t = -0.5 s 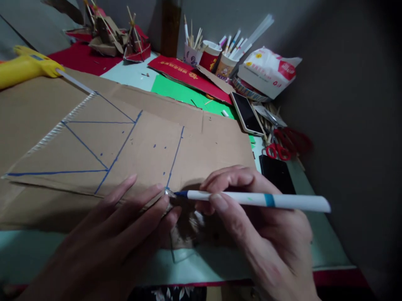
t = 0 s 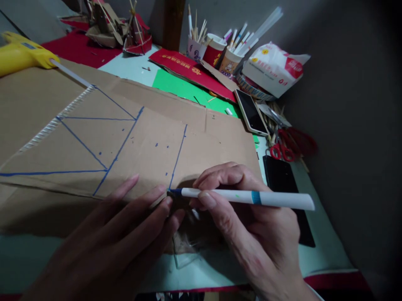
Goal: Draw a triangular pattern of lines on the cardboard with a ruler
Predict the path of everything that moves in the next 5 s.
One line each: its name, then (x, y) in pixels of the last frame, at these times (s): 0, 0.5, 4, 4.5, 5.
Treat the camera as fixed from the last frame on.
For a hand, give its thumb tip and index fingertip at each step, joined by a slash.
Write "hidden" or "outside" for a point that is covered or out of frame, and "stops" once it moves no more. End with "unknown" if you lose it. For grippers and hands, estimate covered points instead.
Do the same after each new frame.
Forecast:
white marker with blue tip: (242, 196) (233, 196) (249, 271) (303, 291) outside
clear plastic triangle ruler: (187, 234) (187, 234) (183, 256) (191, 266) (236, 245)
right hand: (197, 192)/(198, 202) (189, 197)/(194, 203) outside/(211, 272) outside/(250, 295) (307, 256)/(312, 270)

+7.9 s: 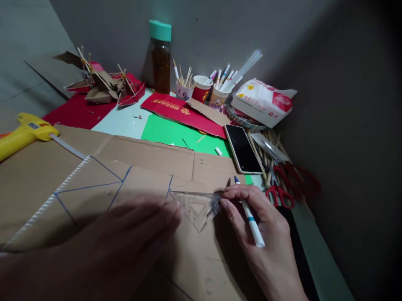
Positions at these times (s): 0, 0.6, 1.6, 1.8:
white marker with blue tip: (249, 216) (237, 214) (224, 198) (224, 199)
left hand: (143, 244)/(187, 216) (164, 247)/(184, 228) (169, 239)/(189, 224) (170, 241)/(190, 224)
right hand: (225, 197)/(223, 201) (217, 206)/(214, 196) (200, 228)/(202, 202) (204, 228)/(202, 204)

